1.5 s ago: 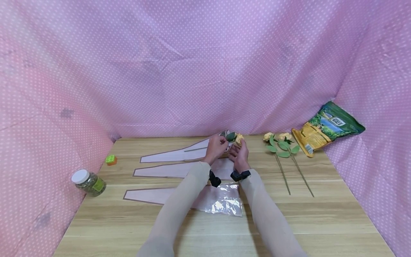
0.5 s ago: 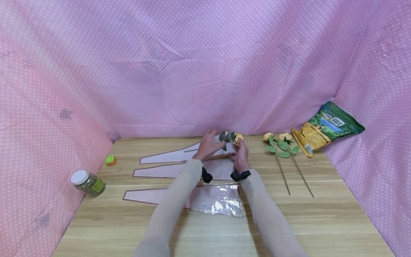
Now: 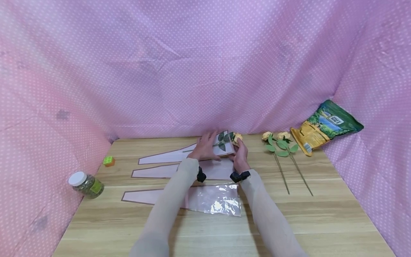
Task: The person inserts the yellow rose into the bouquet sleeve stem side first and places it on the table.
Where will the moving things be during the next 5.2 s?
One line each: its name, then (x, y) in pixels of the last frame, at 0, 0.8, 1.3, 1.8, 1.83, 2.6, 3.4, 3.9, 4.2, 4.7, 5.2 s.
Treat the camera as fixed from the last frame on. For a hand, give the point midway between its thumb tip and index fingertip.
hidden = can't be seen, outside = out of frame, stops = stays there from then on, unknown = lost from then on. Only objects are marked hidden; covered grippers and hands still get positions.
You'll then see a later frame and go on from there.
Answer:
yellow rose: (227, 138) (226, 139) (225, 139) (225, 139) (225, 139) (225, 139) (223, 139) (222, 139) (220, 140) (218, 141) (217, 143)

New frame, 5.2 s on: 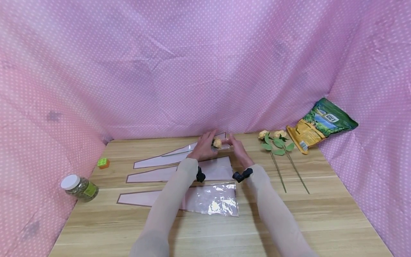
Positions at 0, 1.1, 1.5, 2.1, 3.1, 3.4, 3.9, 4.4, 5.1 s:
yellow rose: (214, 143) (208, 144) (206, 145) (206, 146) (197, 147) stops
right hand: (226, 138) (220, 145) (220, 149) (222, 151) (228, 146) (235, 145) (236, 160) (232, 171) (230, 170)

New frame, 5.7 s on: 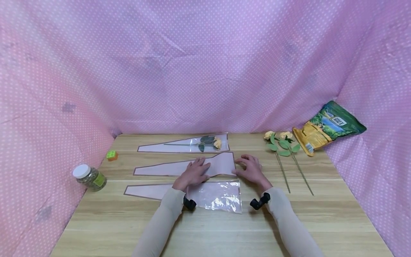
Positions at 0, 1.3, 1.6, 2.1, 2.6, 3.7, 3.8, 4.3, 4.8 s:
left hand: (209, 171) (209, 170) (211, 169) (211, 162) (213, 160) (216, 165) (216, 165) stops
right hand: (233, 167) (242, 148) (242, 148) (238, 148) (229, 149) (224, 155) (222, 156) stops

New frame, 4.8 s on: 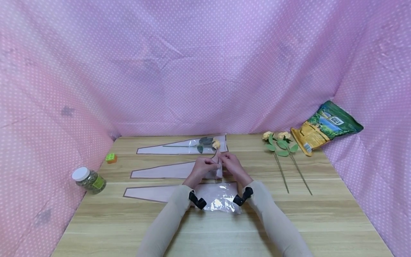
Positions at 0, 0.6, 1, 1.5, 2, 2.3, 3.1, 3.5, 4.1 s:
right hand: (217, 158) (221, 159) (223, 161) (224, 161) stops

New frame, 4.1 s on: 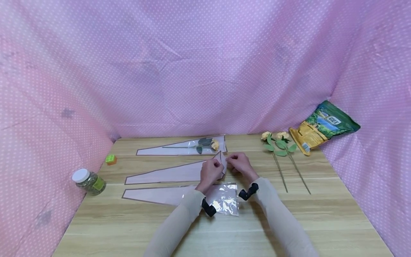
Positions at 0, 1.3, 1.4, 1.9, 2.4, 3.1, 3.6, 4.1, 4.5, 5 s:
yellow rose: (274, 153) (274, 153) (274, 153) (274, 153) (273, 152) (274, 152) (275, 148) (279, 139) (284, 140) (279, 141)
right hand: (226, 161) (277, 151) (276, 152) (275, 157) (273, 159) (273, 163) (275, 157) (274, 149) (277, 147) (270, 148)

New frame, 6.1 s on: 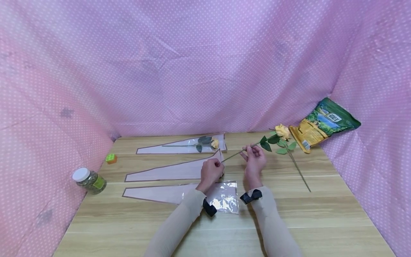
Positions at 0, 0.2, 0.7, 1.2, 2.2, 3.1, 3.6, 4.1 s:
yellow rose: (260, 143) (258, 143) (252, 148) (247, 151) (242, 155) (240, 153) stops
right hand: (248, 146) (246, 147) (241, 151) (237, 154) (231, 158) (239, 152) (245, 150) (247, 150)

